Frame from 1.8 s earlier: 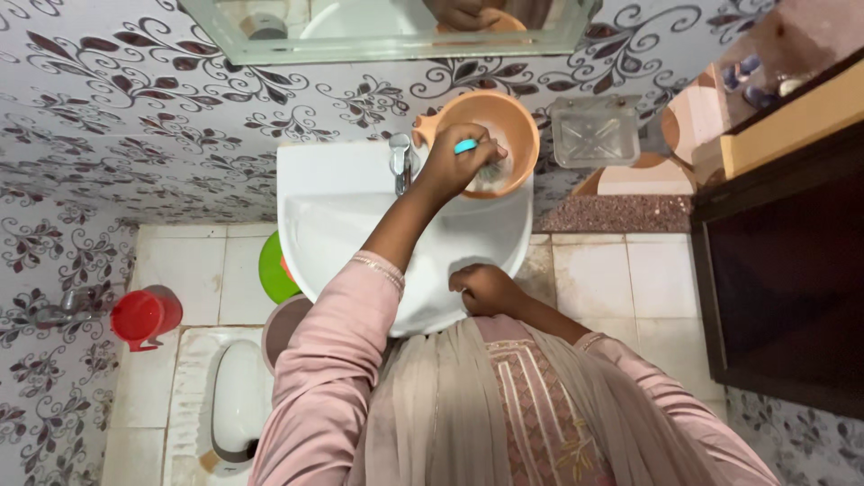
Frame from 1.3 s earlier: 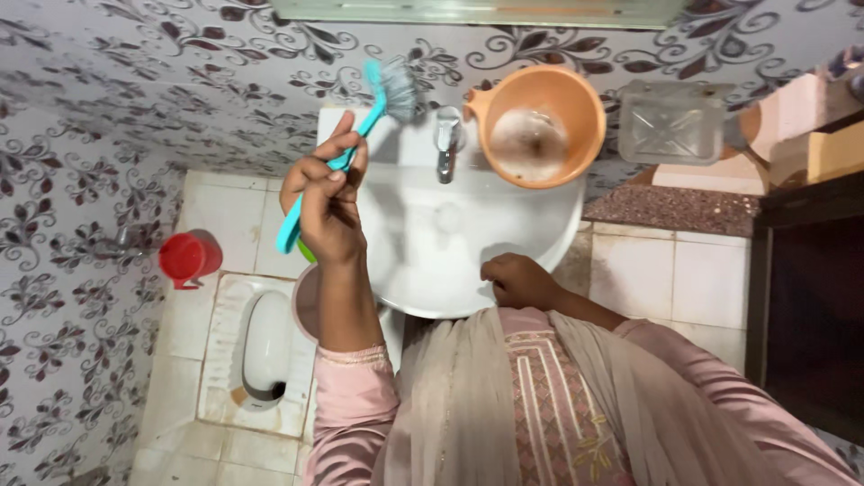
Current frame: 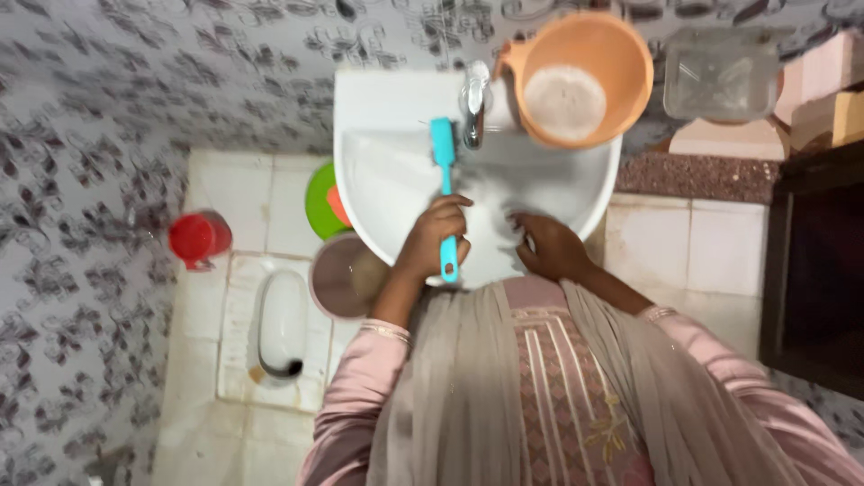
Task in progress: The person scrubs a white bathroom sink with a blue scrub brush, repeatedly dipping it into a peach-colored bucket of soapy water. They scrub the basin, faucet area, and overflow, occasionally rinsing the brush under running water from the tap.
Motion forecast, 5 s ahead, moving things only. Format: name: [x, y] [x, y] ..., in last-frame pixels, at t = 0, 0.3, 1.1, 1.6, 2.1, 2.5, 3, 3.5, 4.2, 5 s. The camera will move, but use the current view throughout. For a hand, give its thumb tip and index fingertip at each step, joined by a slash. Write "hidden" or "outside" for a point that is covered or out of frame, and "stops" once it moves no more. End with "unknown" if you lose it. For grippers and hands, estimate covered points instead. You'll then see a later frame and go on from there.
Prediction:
turquoise scrub brush: [447, 198] [439, 210] [416, 216] [388, 208] [406, 229] [437, 231] [451, 203] [460, 200] [561, 195] [544, 206]
left hand: [459, 239]/[454, 234] [478, 236]/[467, 234] [442, 251]/[439, 245] [413, 243]/[404, 240] [447, 263]/[441, 259] [478, 247]/[467, 251] [493, 225]/[484, 211] [488, 217]/[475, 221] [569, 206]/[564, 212] [553, 219]/[545, 225]
right hand: [525, 242]/[515, 220] [525, 242]/[511, 215] [537, 236]/[514, 208] [531, 241]/[514, 225] [531, 250]/[518, 243] [537, 253]/[524, 247] [542, 249]/[533, 243] [544, 247]/[538, 246] [548, 256]/[545, 253] [567, 239]/[562, 231]

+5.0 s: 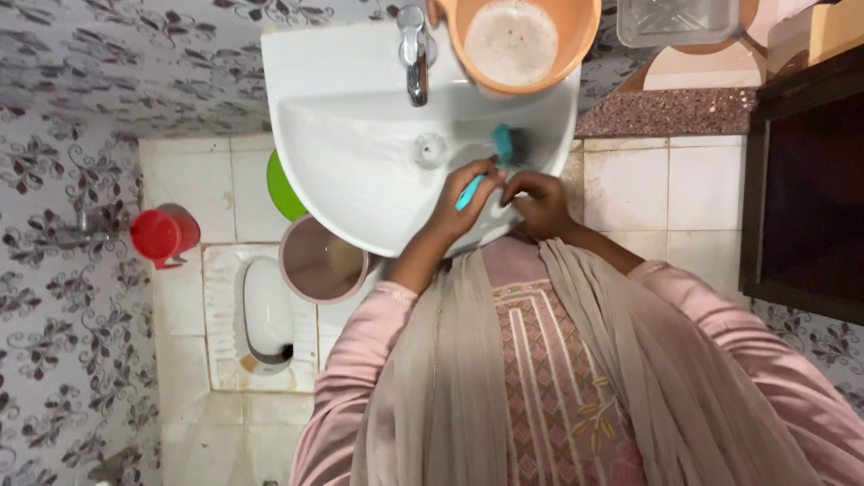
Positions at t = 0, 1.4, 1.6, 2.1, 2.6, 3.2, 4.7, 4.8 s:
turquoise scrub brush: [489, 167] [477, 186] [466, 207] [458, 186] [473, 179] [469, 186] [454, 207] [458, 198]
left hand: [499, 180]/[493, 187] [458, 220]/[411, 177] [416, 193]/[379, 172] [420, 174]/[396, 155] [411, 171]/[392, 164] [429, 182]/[391, 166] [415, 178]/[393, 166] [418, 179]/[395, 168]
right hand: [520, 198]/[514, 190] [470, 213]/[472, 190] [467, 228]/[461, 212] [458, 182]/[452, 184] [474, 192]/[473, 182] [467, 203]/[468, 186] [451, 229]/[451, 216] [450, 218]/[454, 207]

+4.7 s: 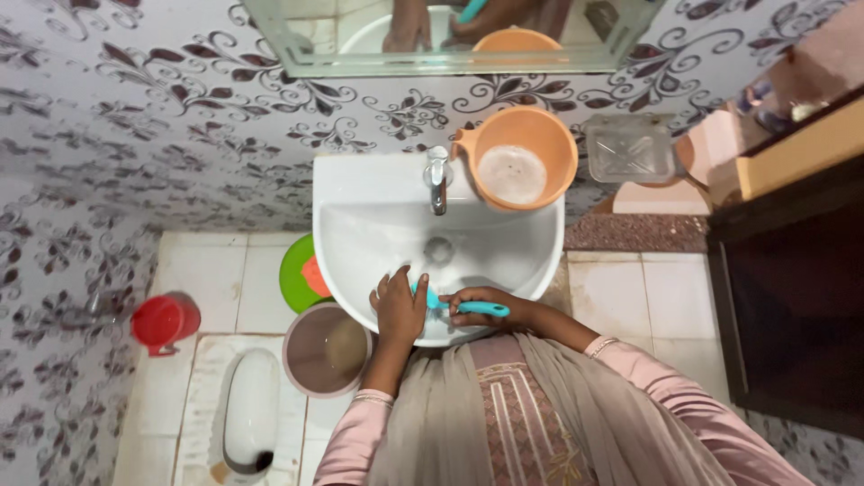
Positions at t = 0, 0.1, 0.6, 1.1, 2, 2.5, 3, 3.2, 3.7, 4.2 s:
turquoise scrub brush: [459, 306] [463, 299] [470, 279] [458, 309] [465, 289] [456, 298] [468, 282] [470, 283] [463, 295] [465, 280]
left hand: [426, 279]/[408, 269] [429, 281]/[408, 270] [433, 288]/[413, 280] [432, 287]/[424, 280] [423, 281]/[413, 277] [428, 287]/[413, 282] [437, 285]/[429, 283] [440, 290]/[434, 288] [444, 283]/[414, 261] [445, 282]/[413, 259]
right hand: [456, 325]/[456, 314] [455, 316]/[459, 306] [458, 316]/[455, 303] [459, 328]/[458, 314] [458, 320]/[465, 309] [456, 318]/[457, 307] [458, 309]/[461, 294] [459, 319]/[459, 302] stops

